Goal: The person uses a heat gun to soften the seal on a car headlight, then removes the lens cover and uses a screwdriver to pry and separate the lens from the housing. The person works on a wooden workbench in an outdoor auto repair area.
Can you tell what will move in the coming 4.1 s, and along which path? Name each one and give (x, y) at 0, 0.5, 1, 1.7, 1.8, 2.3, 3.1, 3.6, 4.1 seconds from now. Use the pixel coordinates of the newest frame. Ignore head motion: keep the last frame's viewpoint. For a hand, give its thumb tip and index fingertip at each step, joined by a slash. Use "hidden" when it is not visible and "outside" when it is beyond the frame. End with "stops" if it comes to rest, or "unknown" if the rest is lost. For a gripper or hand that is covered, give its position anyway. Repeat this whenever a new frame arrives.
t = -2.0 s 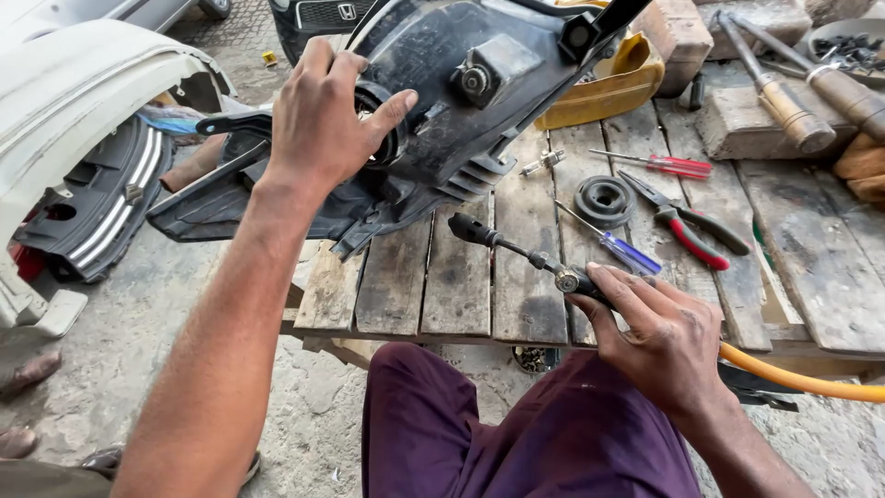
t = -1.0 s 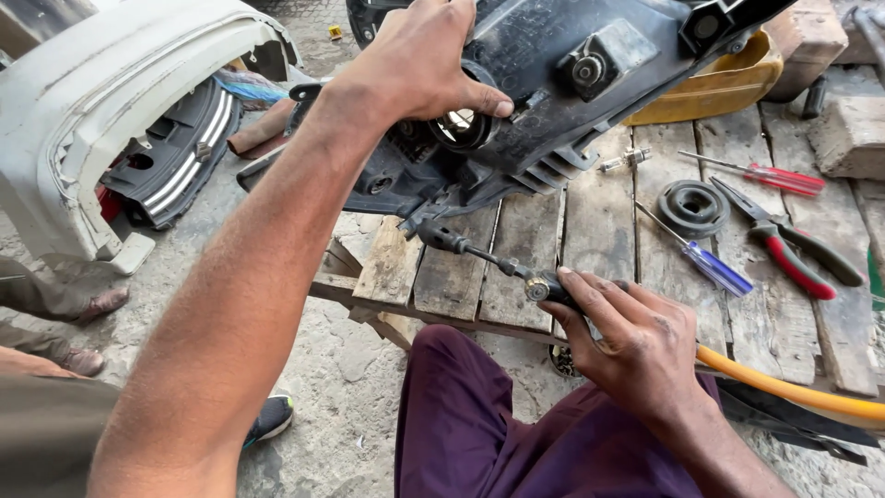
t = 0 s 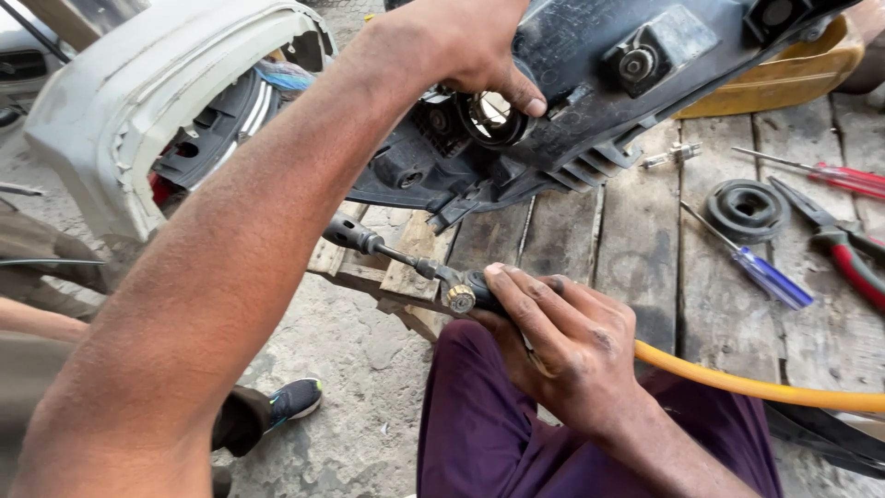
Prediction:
black car headlight housing: (553, 90) (552, 90) (554, 87) (555, 89) (552, 87) (537, 83) (534, 82) (518, 84) (504, 94)
gas torch with orange hose: (460, 293) (505, 290) (579, 284) (697, 260) (707, 251) (828, 197) outside outside outside
left hand: (539, 118)/(527, 7) (540, 120)/outside (541, 117)/outside (543, 116)/(503, 29) (538, 114)/(495, 45) (538, 104)/(498, 31) (531, 93)/(492, 37) (528, 117)/(489, 56) (522, 123)/(482, 64)
right hand: (475, 309)/(489, 278) (515, 301)/(532, 277) (590, 296)/(609, 273) (707, 272)/(731, 252) (719, 262)/(745, 244) (850, 209)/(879, 192) outside outside outside

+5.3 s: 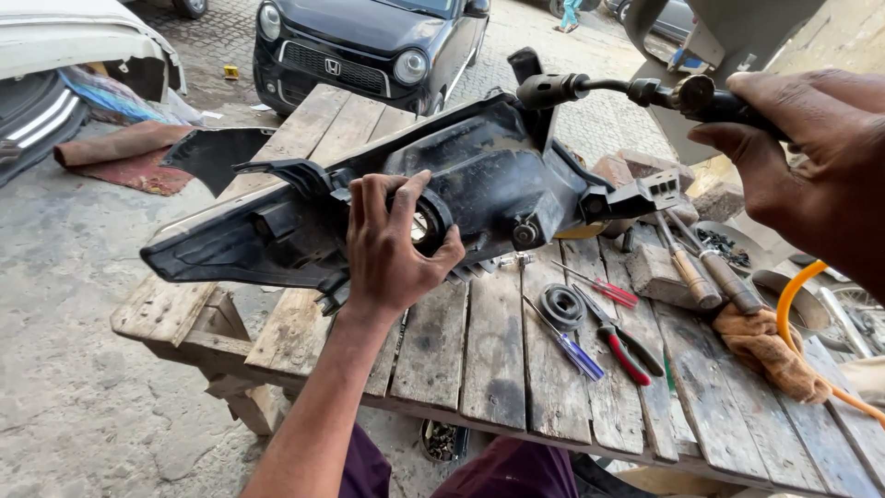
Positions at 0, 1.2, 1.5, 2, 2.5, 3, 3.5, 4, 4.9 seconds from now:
black car headlight housing: (436, 205) (424, 196) (416, 186) (400, 194) (349, 201) (317, 215) (356, 167) (368, 171) (317, 215)
gas torch with orange hose: (691, 97) (465, 82) (412, 98) (354, 129) (299, 146) (231, 191) (272, 240) (333, 259) (221, 196)
left hand: (453, 228)/(425, 176) (449, 222)/(416, 170) (445, 218)/(409, 164) (438, 212)/(402, 160) (430, 208)/(399, 181) (437, 210)/(402, 166) (422, 191)/(396, 150) (403, 191)/(387, 152) (438, 220)/(410, 187)
right hand: (700, 120)/(725, 84) (487, 117)/(499, 53) (431, 125)/(450, 72) (384, 150)/(385, 99) (329, 169)/(334, 121) (269, 216)/(269, 160) (347, 222)/(301, 204) (405, 241)/(376, 230) (250, 224)/(248, 175)

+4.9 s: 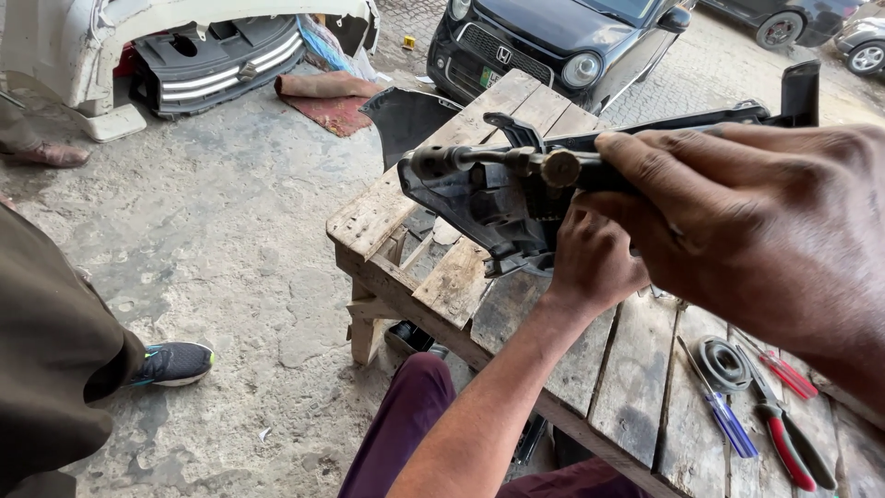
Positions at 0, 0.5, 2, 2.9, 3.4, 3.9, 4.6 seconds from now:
black car headlight housing: (532, 201) (591, 194) (681, 212) (715, 229) (722, 225) (730, 231) (730, 234)
gas torch with orange hose: (559, 169) (636, 156) outside outside outside outside outside
left hand: (656, 242)/(639, 200) (666, 225)/(647, 172) (689, 240)/(671, 181) (711, 251)/(697, 193) (714, 247)/(703, 194) (718, 249)/(710, 206) (714, 257)/(704, 199)
right hand: (572, 200)/(592, 157) (646, 181)/(678, 140) outside outside outside outside outside

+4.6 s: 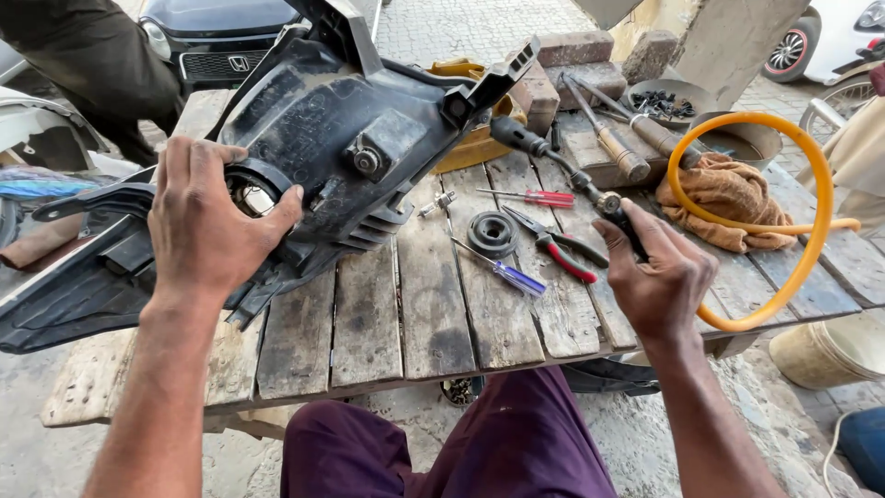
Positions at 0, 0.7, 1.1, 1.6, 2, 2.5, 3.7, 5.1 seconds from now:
black car headlight housing: (290, 166) (293, 180) (293, 179) (295, 180) (295, 179) (296, 178) (286, 184) (283, 193)
gas torch with orange hose: (610, 205) (547, 264) (528, 280) (605, 218) (548, 257) (510, 290) (394, 367) (308, 387)
right hand: (599, 220)/(621, 201) (542, 279)/(560, 257) (523, 295)/(541, 272) (593, 234)/(622, 218) (543, 272)/(562, 252) (507, 303)/(522, 283) (400, 377)/(406, 359) (312, 396)/(318, 377)

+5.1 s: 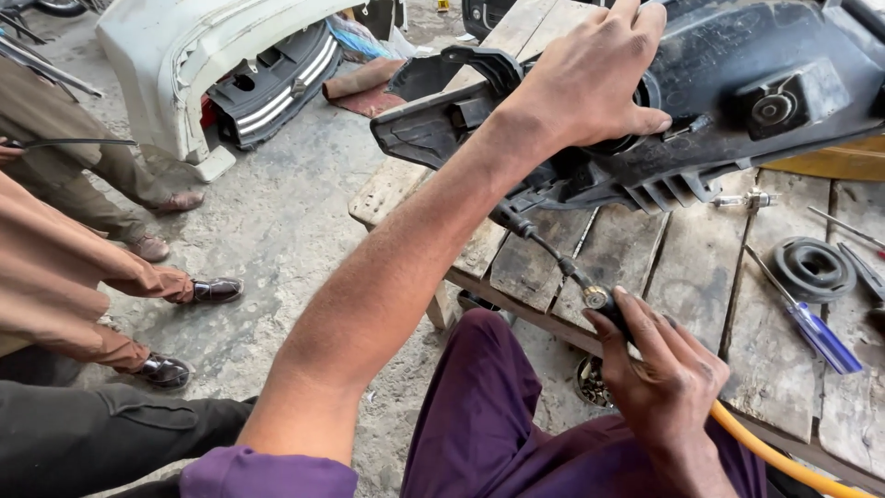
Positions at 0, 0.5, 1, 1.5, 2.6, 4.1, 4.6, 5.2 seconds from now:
black car headlight housing: (664, 104) (669, 105) (678, 105) (679, 107) (665, 97) (681, 111) stops
gas torch with orange hose: (596, 297) (659, 310) (750, 318) (721, 316) (554, 283) (772, 330) (860, 328) outside
left hand: (669, 124)/(652, 32) (672, 126)/(661, 19) (674, 128)/(660, 27) (671, 128)/(657, 24) (666, 132)/(653, 42) (670, 137)/(633, 78) (673, 137)/(653, 38) (673, 136)/(652, 47)
right hand: (592, 307)/(615, 295) (655, 320)/(683, 308) (747, 333)/(777, 320) (719, 327)/(748, 318) (553, 292)/(574, 277) (769, 342)/(801, 332) (859, 343)/outside outside

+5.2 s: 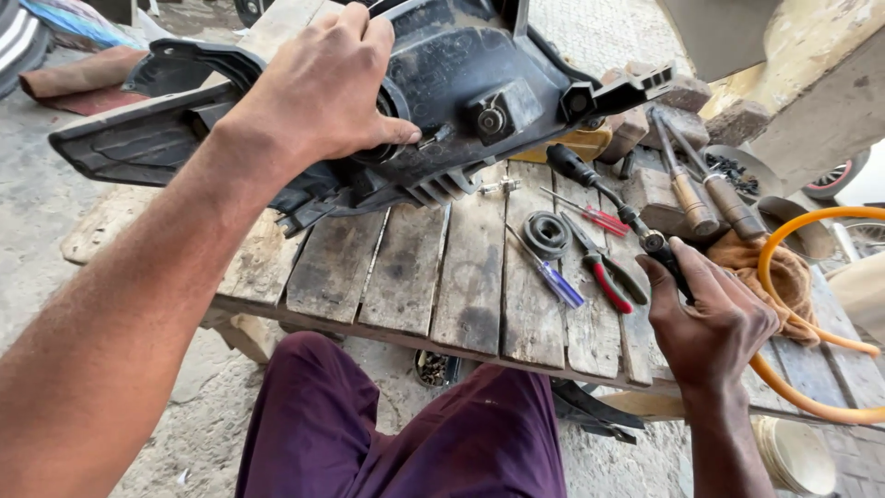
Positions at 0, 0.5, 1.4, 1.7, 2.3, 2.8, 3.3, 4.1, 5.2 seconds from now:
black car headlight housing: (412, 111) (414, 115) (406, 98) (425, 103) (419, 100) (406, 93) (392, 96) (390, 102) (334, 108)
gas torch with orange hose: (653, 242) (742, 236) (773, 38) (761, 6) outside outside outside outside outside
left hand: (414, 139)/(377, 54) (417, 139)/(375, 50) (417, 132)/(370, 72) (418, 131)/(376, 73) (429, 131)/(383, 77) (419, 129)/(382, 77) (414, 122)/(371, 75) (417, 118)/(367, 67) (409, 115)/(362, 70)
right hand: (646, 253)/(672, 240) (732, 245)/(761, 232) (777, 63)/(798, 26) (769, 33)/(785, 33) outside outside outside outside (232, 37)/outside

